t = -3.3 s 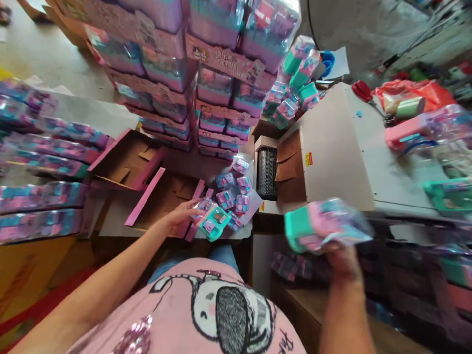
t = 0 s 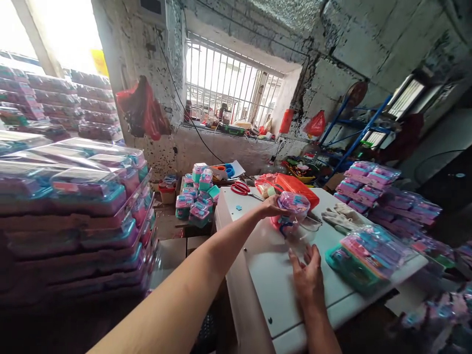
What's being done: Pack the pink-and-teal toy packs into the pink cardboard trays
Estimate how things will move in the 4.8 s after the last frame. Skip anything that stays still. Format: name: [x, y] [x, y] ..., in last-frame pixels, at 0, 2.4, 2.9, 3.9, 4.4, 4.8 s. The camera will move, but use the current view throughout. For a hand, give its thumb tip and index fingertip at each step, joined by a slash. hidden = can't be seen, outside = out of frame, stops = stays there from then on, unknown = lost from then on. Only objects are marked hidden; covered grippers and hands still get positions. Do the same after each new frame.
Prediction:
pink toy pack with clear lid: [293, 208] outside outside outside outside outside
left hand: [293, 215]/[286, 202] outside outside outside outside/[125, 335] outside
right hand: [291, 248]/[310, 242] outside outside unknown

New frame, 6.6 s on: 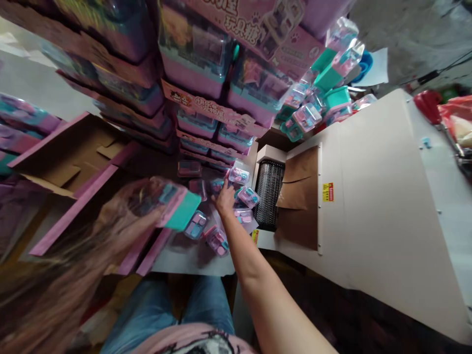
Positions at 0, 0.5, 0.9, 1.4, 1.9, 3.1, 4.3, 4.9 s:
pink-and-teal toy pack: [174, 206] [187, 235] stops
pink-and-teal toy pack: [195, 224] [207, 218] stops
pink toy pack with clear lid: [238, 176] [238, 176] [240, 176] [244, 170] [252, 246] hidden hidden hidden
pink-and-teal toy pack: [248, 197] [248, 197] [248, 197] [248, 197] [248, 197] [252, 180] [253, 167] [246, 168]
pink-and-teal toy pack: [218, 185] [224, 170] [224, 176] [218, 182] stops
left hand: [166, 204]/[151, 183] [231, 172]/[218, 159] [227, 182]/[218, 169] [247, 229]/[247, 208] [232, 210]/[228, 195] [249, 178]/[257, 172] [252, 177]/[253, 166] [253, 179]/[253, 168]
right hand: [214, 197]/[227, 181] [205, 231]/[211, 208] [243, 186]/[249, 176] [243, 176]/[252, 168] [255, 254]/[264, 250] [243, 207]/[247, 197] [255, 172]/[258, 161] [335, 77]/[356, 63]

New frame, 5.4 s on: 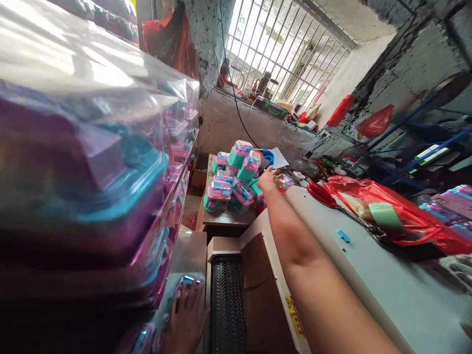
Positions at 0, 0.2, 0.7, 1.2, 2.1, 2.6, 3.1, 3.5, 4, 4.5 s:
pink-and-teal toy pack: [189, 291] [189, 289] [189, 289] [199, 262] stops
pink-and-teal toy pack: [260, 185] [259, 184] [265, 178] [232, 210] [175, 333] stops
pink-and-teal toy pack: [242, 195] [242, 195] [242, 195] [241, 194] [240, 192] [243, 203] [243, 253] outside outside outside
left hand: [203, 311]/[201, 286] [204, 310]/[201, 286] [204, 306]/[202, 283] outside outside/[207, 353] unknown

